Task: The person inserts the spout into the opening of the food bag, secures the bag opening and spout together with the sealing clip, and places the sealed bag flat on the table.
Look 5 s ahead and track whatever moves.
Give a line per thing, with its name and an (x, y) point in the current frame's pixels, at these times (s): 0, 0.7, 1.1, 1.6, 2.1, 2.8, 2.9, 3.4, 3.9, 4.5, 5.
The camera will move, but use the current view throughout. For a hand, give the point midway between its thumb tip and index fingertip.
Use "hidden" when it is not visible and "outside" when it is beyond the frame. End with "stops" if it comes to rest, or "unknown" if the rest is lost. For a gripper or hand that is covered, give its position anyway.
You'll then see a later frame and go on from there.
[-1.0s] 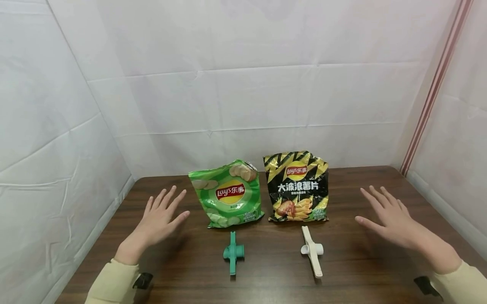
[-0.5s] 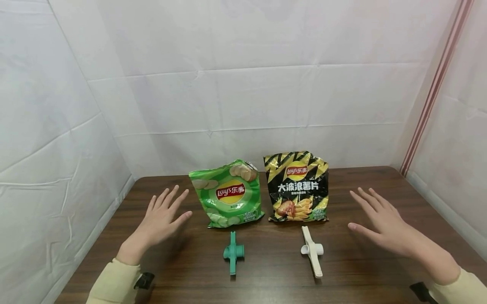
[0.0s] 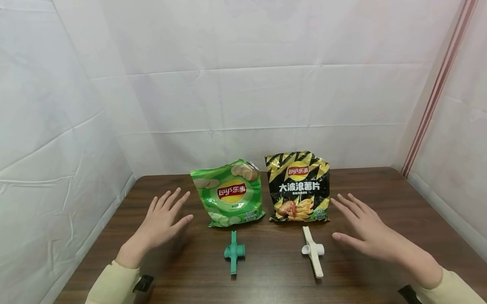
left hand: (190, 202) (189, 210) (193, 217) (199, 221) (206, 225) (211, 228) (211, 228) (216, 226) stops
right hand: (323, 213) (302, 222) (288, 227) (272, 236) (262, 241) (251, 244) (249, 245) (241, 245) (237, 248) (239, 246) (241, 247)

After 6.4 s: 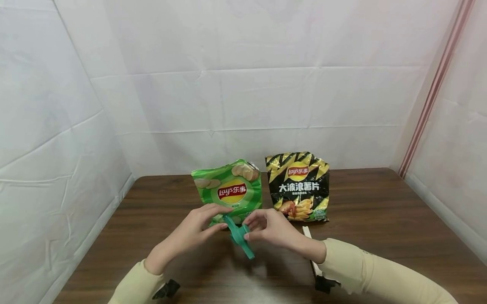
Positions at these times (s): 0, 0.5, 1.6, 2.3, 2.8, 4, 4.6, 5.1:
teal sealing clip: (238, 236) (237, 237) (237, 225) (238, 227) (238, 227) (236, 246) (240, 256) (243, 257)
teal capped spout: (243, 231) (243, 231) (244, 219) (245, 220) (244, 221) (241, 236) (238, 242) (243, 234)
left hand: (226, 215) (223, 221) (220, 216) (220, 220) (216, 218) (214, 237) (214, 245) (215, 251)
right hand: (240, 228) (238, 228) (236, 214) (236, 216) (236, 218) (234, 234) (232, 236) (239, 225)

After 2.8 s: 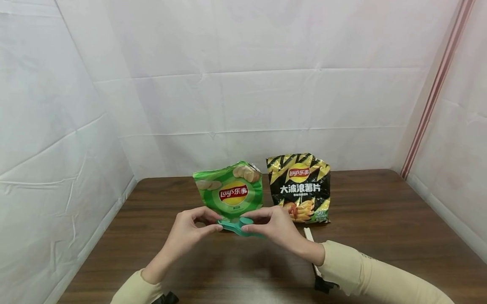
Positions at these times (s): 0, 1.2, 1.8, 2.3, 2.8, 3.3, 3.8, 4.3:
teal sealing clip: (239, 229) (237, 247) (242, 257) (245, 259) (245, 260) stops
teal capped spout: (245, 223) (243, 238) (239, 244) (245, 236) (253, 226) (256, 220) (257, 217) (259, 214)
left hand: (218, 219) (216, 239) (215, 246) (217, 253) (215, 255) (212, 259) (213, 263) (214, 258)
right hand: (238, 219) (236, 235) (233, 237) (240, 227) (247, 219) (252, 213) (253, 210) (255, 207)

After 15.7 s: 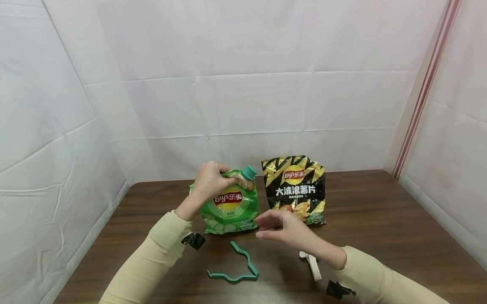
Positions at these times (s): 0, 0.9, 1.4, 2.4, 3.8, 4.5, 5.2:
teal sealing clip: (240, 267) (240, 267) (240, 267) (246, 271) (256, 241) (265, 218) (260, 198)
right hand: (251, 224) (246, 250) (244, 262) (252, 275) (267, 249) (276, 231) (271, 213)

